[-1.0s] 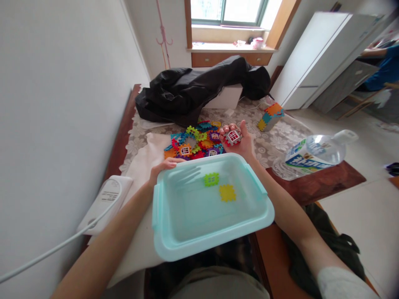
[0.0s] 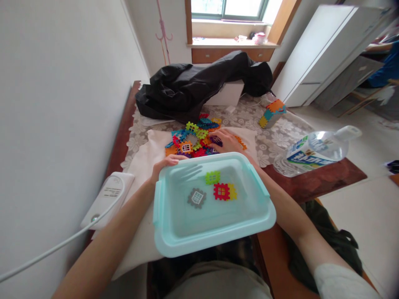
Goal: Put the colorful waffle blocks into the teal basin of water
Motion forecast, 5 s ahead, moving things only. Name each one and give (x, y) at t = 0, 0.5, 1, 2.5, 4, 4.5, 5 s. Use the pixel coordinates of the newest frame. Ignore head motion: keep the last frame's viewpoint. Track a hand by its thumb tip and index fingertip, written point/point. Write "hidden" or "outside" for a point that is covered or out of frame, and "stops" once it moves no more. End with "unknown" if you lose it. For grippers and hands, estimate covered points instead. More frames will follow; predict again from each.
purple and red waffle blocks: (216, 140) (216, 138) (219, 138) (220, 138) (245, 133) (243, 153) (233, 162)
right hand: (209, 145)/(207, 139) (211, 142)/(210, 133) (215, 139)/(212, 137) (215, 141)/(216, 138) (256, 109)/(244, 127) (237, 139)/(239, 130) (243, 144)/(225, 149)

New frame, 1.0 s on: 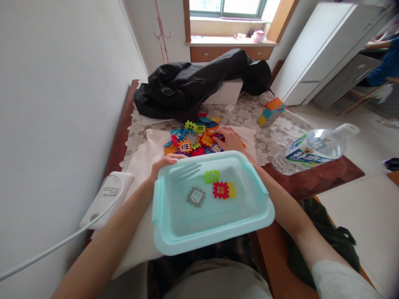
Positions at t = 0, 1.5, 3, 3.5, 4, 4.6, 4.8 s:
purple and red waffle blocks: (219, 137) (220, 137) (245, 132) (243, 152) (233, 160) (216, 187) (216, 187)
right hand: (214, 138)/(211, 136) (215, 140)/(215, 137) (255, 108)/(243, 126) (237, 138)/(238, 129) (242, 142)/(224, 148) (208, 149)/(205, 140) (210, 143)/(210, 144)

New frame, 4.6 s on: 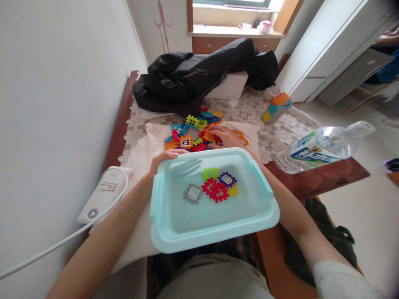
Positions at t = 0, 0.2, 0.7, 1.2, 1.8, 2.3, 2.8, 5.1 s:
purple and red waffle blocks: (217, 140) (219, 138) (230, 133) (256, 136) (215, 199) stops
orange and yellow waffle blocks: hidden hidden hidden (213, 134) (213, 134) (214, 141) (221, 135) (217, 193)
right hand: (209, 145)/(206, 136) (211, 139)/(212, 140) (217, 127)/(220, 134) (279, 105)/(252, 122) (246, 111)/(225, 121) (209, 144)/(206, 139) (214, 134)/(213, 134) (226, 127)/(226, 121)

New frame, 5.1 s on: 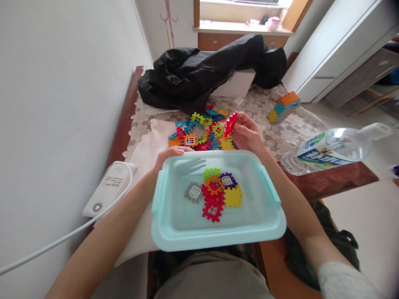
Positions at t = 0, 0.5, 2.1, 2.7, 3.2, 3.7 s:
red waffle block: (231, 125) (225, 176) stops
blue and green waffle blocks: hidden hidden (227, 139) (242, 123) (226, 199) (226, 199)
right hand: (233, 125)/(232, 119) (236, 136)/(227, 141) (226, 130)/(221, 125) (242, 116)/(240, 114) (241, 132)/(234, 146) (214, 142)/(212, 138)

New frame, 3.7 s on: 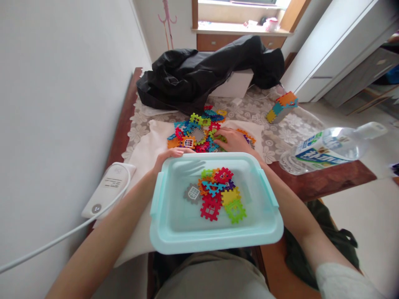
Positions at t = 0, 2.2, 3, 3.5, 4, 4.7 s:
right hand: (213, 142)/(211, 138) (216, 144)/(212, 141) (215, 148)/(210, 143) (216, 141)/(212, 135) (216, 141)/(210, 135) (220, 146)/(209, 141)

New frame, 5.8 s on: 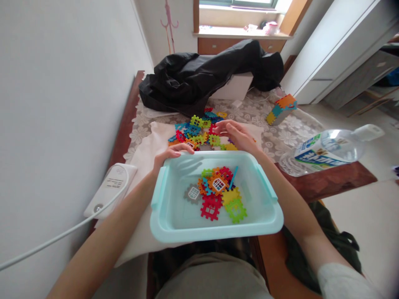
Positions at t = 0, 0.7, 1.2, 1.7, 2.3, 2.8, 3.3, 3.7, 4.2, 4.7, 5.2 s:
green and red waffle blocks: hidden (216, 144) (216, 144) (216, 144) (220, 140) (220, 139) (220, 139) (219, 142) (218, 143) (220, 142) (221, 137)
right hand: (225, 128)/(215, 128) (210, 150)/(205, 137) (214, 156)/(204, 148) (210, 148)/(206, 135) (214, 143)/(214, 136) (215, 143)/(215, 138) (215, 142)/(214, 134) (214, 145)/(210, 138) (213, 146)/(210, 138) (213, 146)/(213, 141) (213, 142)/(215, 139)

